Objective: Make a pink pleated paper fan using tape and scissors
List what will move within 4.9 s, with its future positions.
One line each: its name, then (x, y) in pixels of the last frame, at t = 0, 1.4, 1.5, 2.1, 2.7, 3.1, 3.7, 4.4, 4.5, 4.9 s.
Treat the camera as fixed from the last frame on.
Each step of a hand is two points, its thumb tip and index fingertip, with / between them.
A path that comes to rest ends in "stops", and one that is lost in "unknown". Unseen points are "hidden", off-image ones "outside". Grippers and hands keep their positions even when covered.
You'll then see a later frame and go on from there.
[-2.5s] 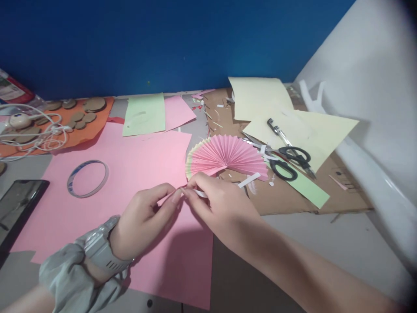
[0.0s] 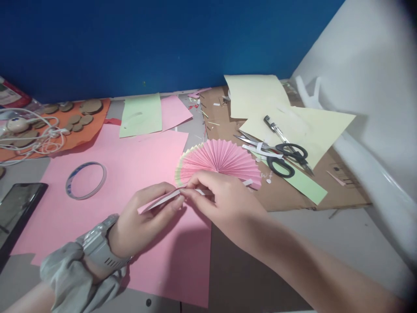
pink pleated paper fan with handle strip: (217, 163) (218, 168) (218, 167) (216, 169) (207, 166) (207, 165) stops
left hand: (182, 200)/(181, 207) (174, 193)/(182, 213) (174, 194)/(181, 214) (180, 195)/(178, 214) (169, 183)/(170, 209) (170, 185)/(169, 211) stops
right hand: (191, 189)/(192, 197) (192, 191)/(193, 203) (192, 189)/(196, 202) (187, 194)/(192, 205) (203, 185)/(204, 190) (205, 184)/(205, 193) (203, 182)/(205, 192) (202, 180)/(207, 190) stops

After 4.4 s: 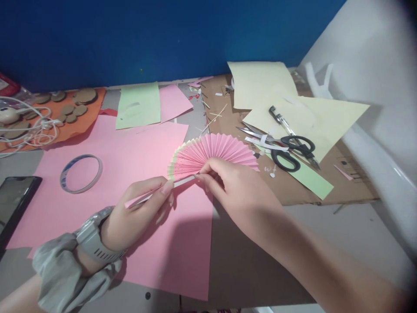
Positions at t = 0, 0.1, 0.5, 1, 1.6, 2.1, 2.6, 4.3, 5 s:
pink pleated paper fan with handle strip: (210, 155) (210, 155) (210, 155) (210, 154) (203, 149) (209, 150) (217, 154) (198, 148) (203, 158)
left hand: (171, 183)/(170, 207) (171, 183)/(169, 208) (171, 180)/(169, 207) (171, 181)/(169, 207) (161, 173)/(157, 201) (153, 171)/(148, 202) (164, 179)/(158, 212) (139, 171)/(140, 213) (167, 197)/(175, 225)
right hand: (202, 174)/(207, 184) (202, 174)/(207, 184) (203, 174)/(210, 182) (206, 173)/(209, 183) (211, 170)/(211, 168) (189, 184)/(174, 171) (191, 185)/(176, 181) (206, 171)/(213, 166) (191, 192)/(178, 187)

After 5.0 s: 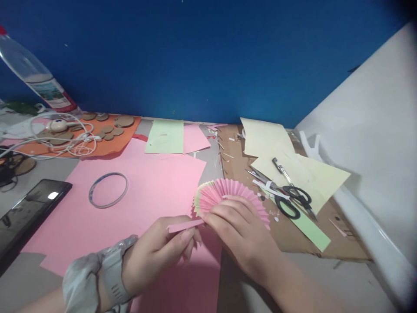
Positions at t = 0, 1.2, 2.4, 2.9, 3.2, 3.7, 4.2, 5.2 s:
pink pleated paper fan with handle strip: (227, 197) (217, 240) (210, 222) (211, 225) (216, 225) (202, 238) (203, 251) (206, 254)
left hand: (195, 226)/(196, 254) (241, 192)/(220, 217) (207, 225)/(206, 228) (205, 228)/(210, 231) (192, 201)/(191, 182) (207, 209)/(199, 188) (206, 220)/(208, 213) (205, 222)/(210, 216)
right hand: (215, 224)/(202, 217) (206, 235)/(214, 235) (215, 213)/(218, 219) (216, 221)/(219, 227) (224, 214)/(227, 224) (214, 217)/(220, 230) (220, 228)/(216, 225) (217, 235)/(216, 231)

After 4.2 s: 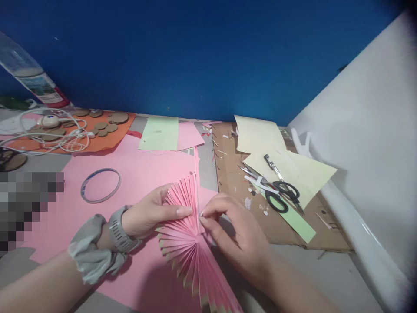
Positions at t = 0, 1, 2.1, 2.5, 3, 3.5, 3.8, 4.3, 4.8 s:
pink pleated paper fan with handle strip: (189, 241) (192, 243) (191, 242) (190, 242) (188, 234) (188, 241) (188, 251) (189, 249) (189, 248)
left hand: (193, 212)/(197, 205) (192, 214)/(198, 208) (192, 213)/(198, 208) (191, 211)/(201, 206) (186, 200)/(194, 195) (189, 209)/(193, 209) (194, 223)/(206, 210) (195, 219)/(203, 214) (194, 215)/(202, 209)
right hand: (207, 219)/(203, 216) (204, 226)/(203, 223) (206, 226)/(199, 224) (208, 231)/(198, 229) (209, 235)/(192, 221) (220, 227)/(204, 221) (205, 239)/(199, 226) (208, 232)/(201, 225) (208, 227)/(201, 222)

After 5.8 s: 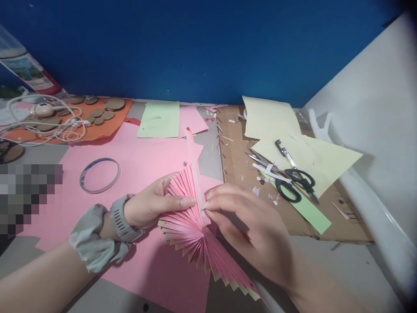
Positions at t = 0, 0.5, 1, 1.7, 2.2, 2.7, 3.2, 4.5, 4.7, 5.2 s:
pink pleated paper fan with handle strip: (195, 237) (197, 234) (198, 232) (199, 226) (200, 220) (200, 217) (200, 217) (205, 231) (211, 226) (209, 229)
left hand: (197, 202)/(200, 195) (198, 198)/(200, 193) (198, 198)/(200, 192) (198, 193)/(196, 188) (198, 191)/(195, 184) (197, 188)/(197, 180) (197, 187)/(194, 180) (207, 210)/(209, 187) (204, 197)/(204, 173) (198, 186)/(197, 187)
right hand: (217, 215)/(206, 211) (215, 213)/(206, 209) (214, 212)/(206, 207) (216, 206)/(209, 202) (218, 202)/(208, 203) (217, 207)/(207, 195) (214, 201)/(204, 194) (203, 211)/(206, 204) (212, 196)/(208, 198) (209, 200)/(203, 201)

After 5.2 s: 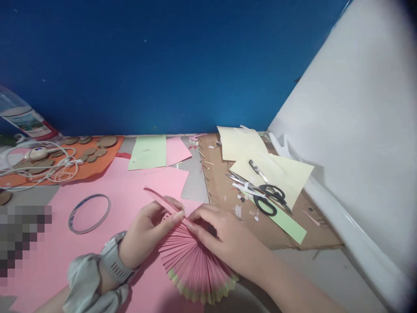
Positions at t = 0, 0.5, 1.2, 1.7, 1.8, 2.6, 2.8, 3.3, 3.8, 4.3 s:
pink pleated paper fan with handle strip: (194, 255) (197, 259) (200, 262) (200, 259) (200, 259) (199, 249) (198, 247) (195, 244) stops
left hand: (182, 212)/(183, 214) (184, 214)/(184, 210) (190, 225)/(187, 222) (189, 224)/(188, 226) (189, 222)/(187, 227) (182, 217)/(181, 221) (183, 216)/(183, 220) (181, 208)/(178, 211) stops
right hand: (193, 225)/(188, 227) (198, 224)/(190, 230) (200, 225)/(194, 232) (198, 226)/(196, 233) (198, 226)/(195, 233) (201, 224)/(191, 228) (203, 221)/(193, 231) (201, 221)/(195, 226) (200, 219)/(196, 228) (202, 219)/(192, 225)

